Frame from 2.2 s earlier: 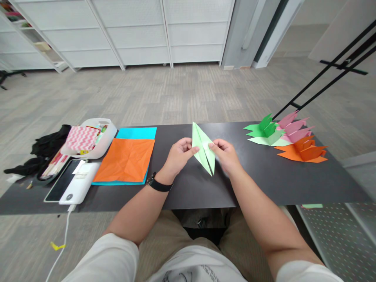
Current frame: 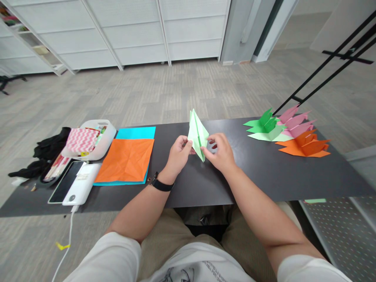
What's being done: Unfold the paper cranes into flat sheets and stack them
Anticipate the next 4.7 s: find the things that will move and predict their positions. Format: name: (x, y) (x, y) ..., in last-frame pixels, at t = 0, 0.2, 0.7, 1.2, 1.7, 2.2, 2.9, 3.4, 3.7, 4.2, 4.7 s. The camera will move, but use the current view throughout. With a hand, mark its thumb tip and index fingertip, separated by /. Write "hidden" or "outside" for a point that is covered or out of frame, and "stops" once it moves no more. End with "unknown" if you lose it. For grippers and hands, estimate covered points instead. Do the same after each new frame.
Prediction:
light green origami paper: (198, 136) (198, 136) (199, 135) (201, 135) (203, 137) (203, 137) (206, 138) (202, 135) (203, 136) (201, 138) (199, 138)
left hand: (194, 140)/(190, 143) (195, 140)/(191, 144) (198, 142)/(192, 145) (196, 142)/(193, 142) (199, 149)/(200, 138) (194, 146)/(198, 142) (196, 150)/(200, 148) (199, 152)/(197, 145) (203, 156)/(196, 135) (196, 145)/(193, 141) (193, 143)/(192, 144)
right hand: (203, 148)/(207, 141) (204, 147)/(208, 142) (208, 145)/(210, 132) (211, 145)/(209, 136) (206, 149)/(206, 142) (208, 145)/(207, 140) (212, 143)/(212, 140) (206, 146)/(206, 140) (205, 148)/(207, 140) (205, 145)/(207, 138) (208, 145)/(206, 141)

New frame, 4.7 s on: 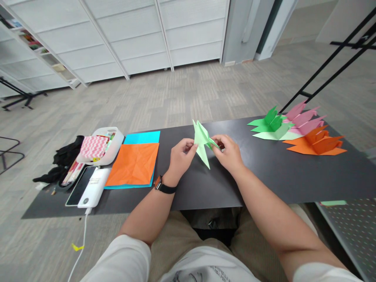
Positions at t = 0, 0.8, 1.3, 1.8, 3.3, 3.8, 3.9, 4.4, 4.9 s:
light green origami paper: (203, 140) (204, 145) (202, 144) (203, 146) (200, 148) (207, 143) (208, 143) (205, 146) (206, 147)
left hand: (197, 145)/(195, 146) (202, 147)/(195, 150) (199, 146)/(196, 146) (195, 145)/(193, 145) (190, 141)/(186, 146) (204, 155)/(199, 150) (205, 156)/(202, 150) (195, 146)/(195, 149) (198, 149)/(198, 150)
right hand: (212, 146)/(210, 142) (217, 145)/(212, 145) (212, 147)/(213, 147) (214, 145)/(218, 144) (215, 155)/(216, 153) (218, 141)/(220, 144) (218, 142)/(220, 144) (215, 148)/(215, 147) (213, 153)/(213, 152)

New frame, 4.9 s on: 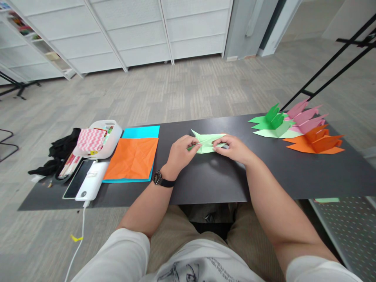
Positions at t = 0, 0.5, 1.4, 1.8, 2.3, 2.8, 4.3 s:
light green origami paper: (206, 143) (208, 142) (206, 141) (204, 139) (197, 135) (202, 130) (206, 132)
left hand: (198, 145)/(198, 146) (205, 154)/(202, 147) (201, 146)/(199, 148) (195, 140)/(193, 145) (190, 137)/(188, 142) (197, 142)/(196, 142) (200, 141)/(197, 137)
right hand: (213, 149)/(213, 148) (213, 144)/(215, 143) (213, 145)/(213, 147) (211, 149)/(210, 149) (209, 141)/(214, 141) (203, 142)/(206, 142) (214, 139)/(214, 141)

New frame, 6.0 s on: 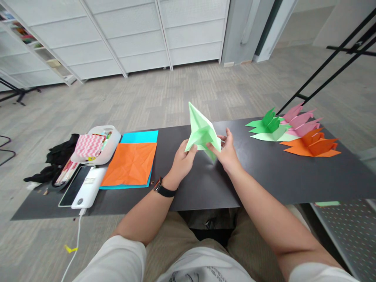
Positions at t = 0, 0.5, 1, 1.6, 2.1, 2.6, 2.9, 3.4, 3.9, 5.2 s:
light green origami paper: (201, 133) (211, 133) (213, 135) (209, 144) (214, 137) (203, 163) stops
left hand: (197, 145)/(196, 142) (193, 143)/(195, 141) (197, 146)/(196, 141) (190, 143)/(187, 142) (176, 138)/(178, 139) (180, 159)/(187, 156) (190, 175)/(191, 156) (181, 192)/(190, 159) (206, 178)/(206, 156) (197, 175)/(199, 155)
right hand: (207, 144)/(223, 129) (228, 134)/(230, 132) (232, 134)/(235, 132) (229, 133)/(229, 130) (236, 135)/(236, 134) (231, 157)/(219, 156) (210, 168)/(206, 151) (216, 173)/(207, 151) (216, 173)/(208, 151) (216, 162)/(212, 143)

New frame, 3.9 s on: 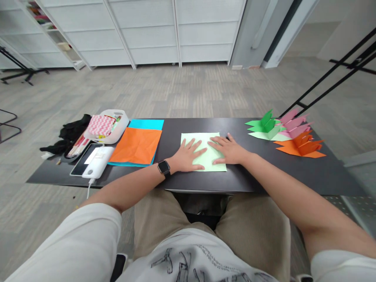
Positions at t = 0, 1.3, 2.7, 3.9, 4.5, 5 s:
light green origami paper: (204, 152) (204, 151) (204, 152) (199, 140) (134, 137) (137, 147)
left hand: (204, 165)/(206, 146) (196, 161)/(200, 144) (210, 187)/(213, 164) (180, 146)/(182, 146) (114, 150)/(108, 152) (128, 163)/(119, 158)
right hand: (213, 162)/(208, 142) (214, 153)/(213, 136) (217, 148)/(214, 136) (238, 128)/(236, 126) (236, 129)/(236, 126) (235, 130)/(234, 127)

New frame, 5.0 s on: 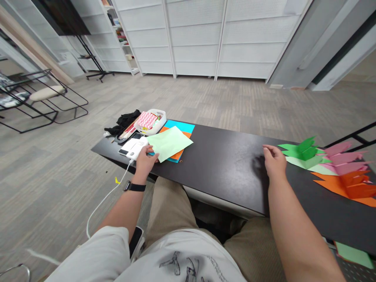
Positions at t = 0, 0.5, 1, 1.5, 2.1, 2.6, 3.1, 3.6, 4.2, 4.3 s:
light green paper crane: (310, 164) (310, 164) (310, 164) (310, 164) (310, 164) (310, 164) (296, 155) (230, 148) (231, 142) (231, 142)
left hand: (159, 154)/(153, 149) (161, 162)/(165, 161) (174, 156)/(175, 157) (181, 153)/(180, 149) (183, 152)/(186, 147) (227, 144)/(231, 143) (229, 145)/(232, 142) (234, 149)/(230, 150) (231, 146)/(230, 148) (230, 145)/(230, 148)
right hand: (265, 149)/(263, 146) (266, 149)/(263, 147) (266, 149)/(262, 148) (265, 149)/(262, 148) (266, 148)/(263, 147) (323, 155)/(344, 149) (303, 155)/(309, 146) (236, 150)/(237, 140) (241, 147)/(240, 150) (240, 149)/(240, 150)

